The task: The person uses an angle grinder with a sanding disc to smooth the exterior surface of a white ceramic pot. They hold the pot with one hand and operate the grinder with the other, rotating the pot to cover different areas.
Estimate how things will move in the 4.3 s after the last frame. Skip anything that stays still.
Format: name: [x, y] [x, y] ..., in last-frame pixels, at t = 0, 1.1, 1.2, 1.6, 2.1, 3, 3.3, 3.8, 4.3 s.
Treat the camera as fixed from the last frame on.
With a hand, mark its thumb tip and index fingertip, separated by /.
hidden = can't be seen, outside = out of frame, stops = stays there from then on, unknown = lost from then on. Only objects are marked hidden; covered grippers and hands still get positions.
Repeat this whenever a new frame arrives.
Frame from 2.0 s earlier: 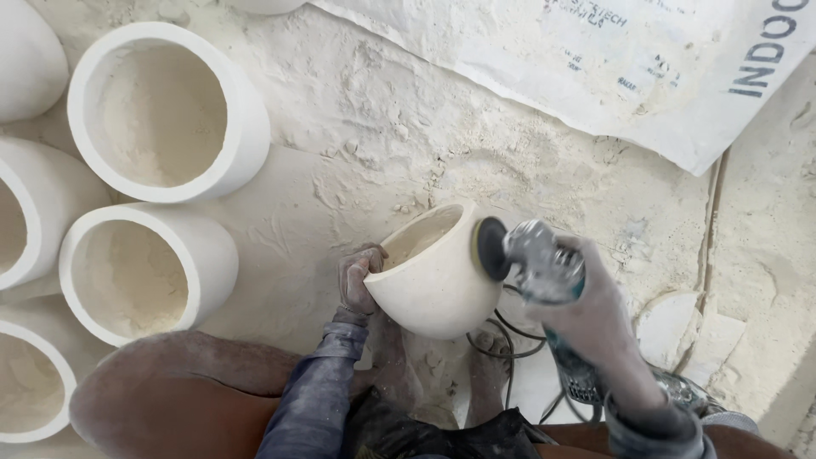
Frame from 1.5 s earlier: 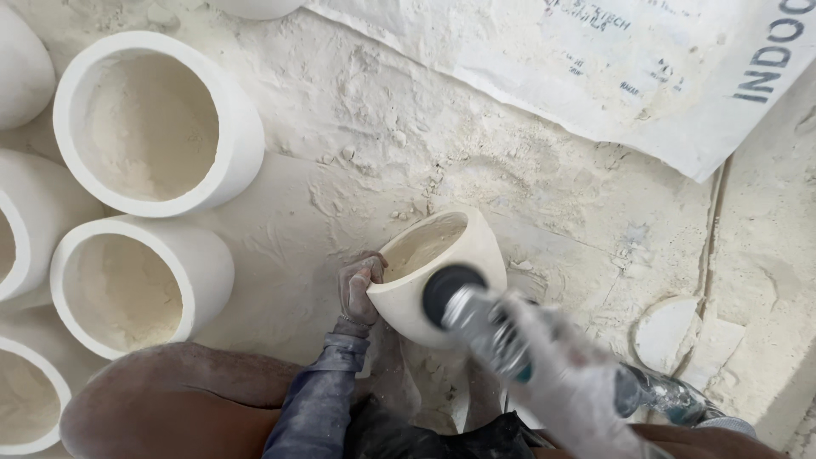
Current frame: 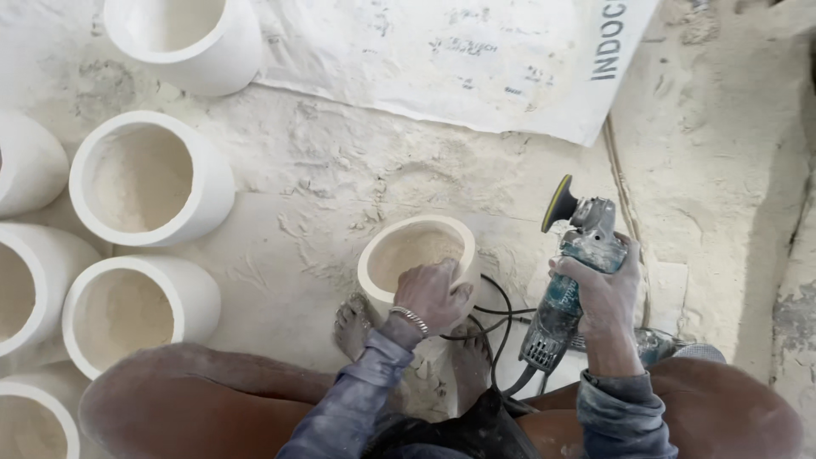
white ceramic pot: [418, 265] [364, 276] [358, 280] [360, 277] [353, 276] [354, 277] [357, 274] [364, 271] [368, 278]
teal angle grinder with sanding disc: [571, 280] [458, 308] [470, 296] [437, 313] [468, 279] [441, 296] [451, 277] [431, 304] [479, 276]
left hand: [469, 292]/[452, 284] [296, 272]/[315, 281] [294, 274]/[311, 282] [292, 277]/[302, 284] [291, 259]/[300, 265] [303, 278]/[303, 287] [307, 277]/[310, 275] [300, 272]/[313, 289] [304, 275]/[311, 293]
right hand: [539, 263]/[600, 229] [445, 328]/[462, 271] [443, 317]/[458, 256] [427, 329]/[420, 283] [439, 285]/[454, 240] [432, 310]/[440, 260] [438, 294]/[447, 241] [424, 325]/[412, 269] [445, 287]/[458, 242]

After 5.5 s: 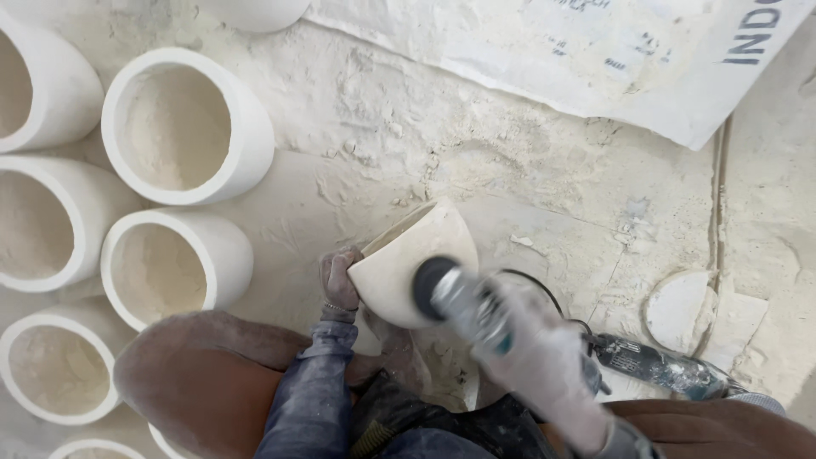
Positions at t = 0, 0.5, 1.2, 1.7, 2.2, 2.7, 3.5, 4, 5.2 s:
white ceramic pot: [413, 261] [416, 265] [419, 263] [418, 261] [428, 255] [425, 261] [427, 258] [431, 263] [435, 252]
teal angle grinder with sanding disc: [490, 321] [537, 283] [540, 284] [504, 305] [478, 336] [528, 278] [504, 294] [549, 252] [527, 249]
left hand: [350, 252]/[350, 278] [352, 254]/[356, 276] [352, 250]/[355, 274] [353, 249]/[356, 273] [356, 247]/[367, 269] [359, 242]/[368, 265] [360, 240]/[367, 263] [361, 242]/[366, 266] [372, 229]/[385, 250]
right hand: [480, 338]/[490, 278] [500, 284]/[520, 232] [511, 284]/[532, 235] [481, 305]/[499, 261] [473, 361]/[466, 294] [497, 295]/[531, 244] [495, 308]/[501, 252] [518, 253]/[540, 204] [513, 280]/[523, 216]

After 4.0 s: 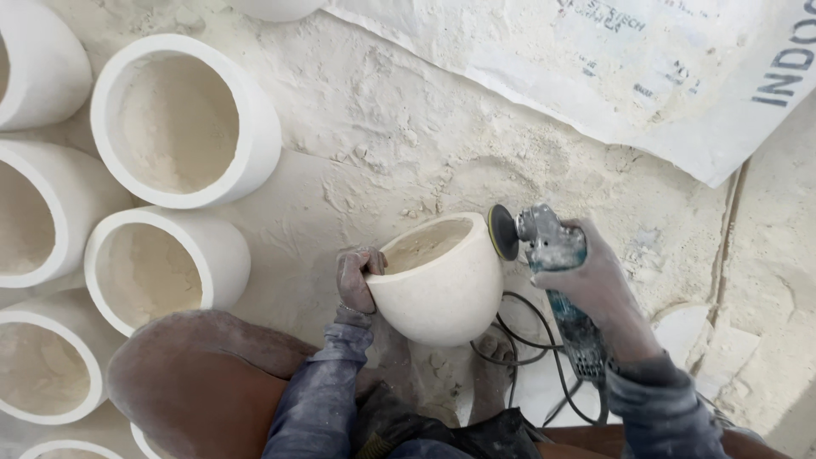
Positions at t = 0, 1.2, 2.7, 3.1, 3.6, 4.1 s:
white ceramic pot: [437, 279] [442, 269] [453, 307] [434, 289] [424, 286] [409, 289]
teal angle grinder with sanding disc: [564, 283] [546, 283] [626, 377] [597, 356] [506, 377] [500, 372]
left hand: [366, 253]/[369, 278] [379, 240]/[391, 263] [472, 308]/[454, 287] [367, 251]/[379, 273] [354, 251]/[361, 281] [339, 263]/[349, 290]
right hand: [532, 282]/[557, 230] [528, 313]/[544, 248] [610, 353]/[664, 338] [560, 360]/[622, 314] [482, 377]/[521, 344] [481, 375]/[507, 336]

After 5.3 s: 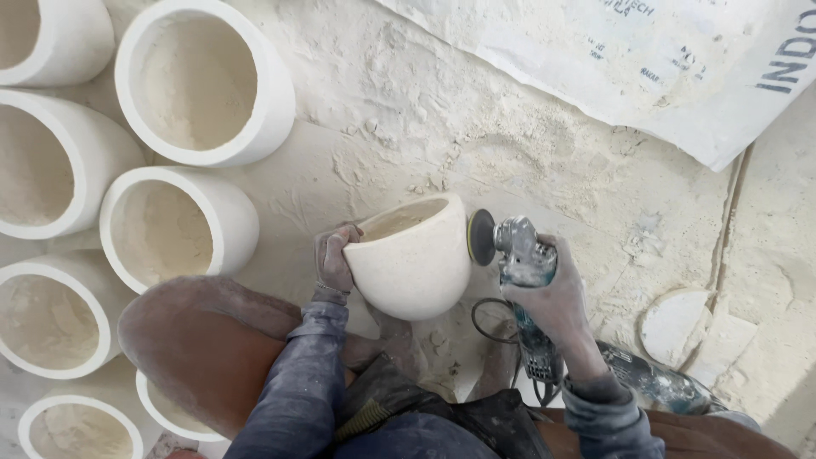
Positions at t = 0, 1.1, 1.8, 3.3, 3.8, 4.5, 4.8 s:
teal angle grinder with sanding disc: [529, 291] [471, 330] [491, 295] [520, 260] [472, 296] [519, 261] [496, 277]
right hand: [503, 290]/[533, 240] [458, 347]/[479, 287] [472, 309]/[501, 260] [488, 278]/[513, 219] [447, 317]/[471, 249] [489, 285]/[517, 223] [479, 290]/[507, 239]

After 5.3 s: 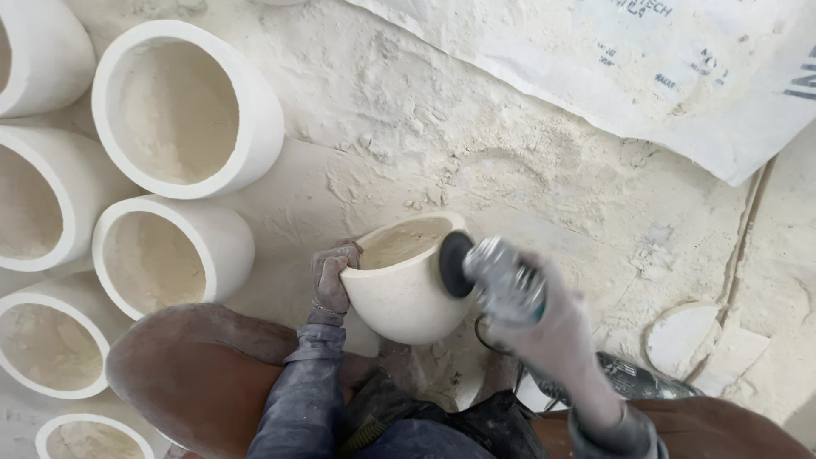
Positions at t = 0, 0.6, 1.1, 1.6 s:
white ceramic pot: [408, 278] [433, 283] [457, 302] [458, 301]
teal angle grinder with sanding disc: [518, 298] [645, 363] [675, 394] [664, 389]
left hand: [344, 257]/[347, 279] [369, 255]/[375, 271] [443, 305]/[420, 288] [518, 325]/[485, 305]
right hand: [490, 318]/[513, 257] [619, 355]/[702, 316] [654, 386]/[731, 364] [640, 374]/[712, 350]

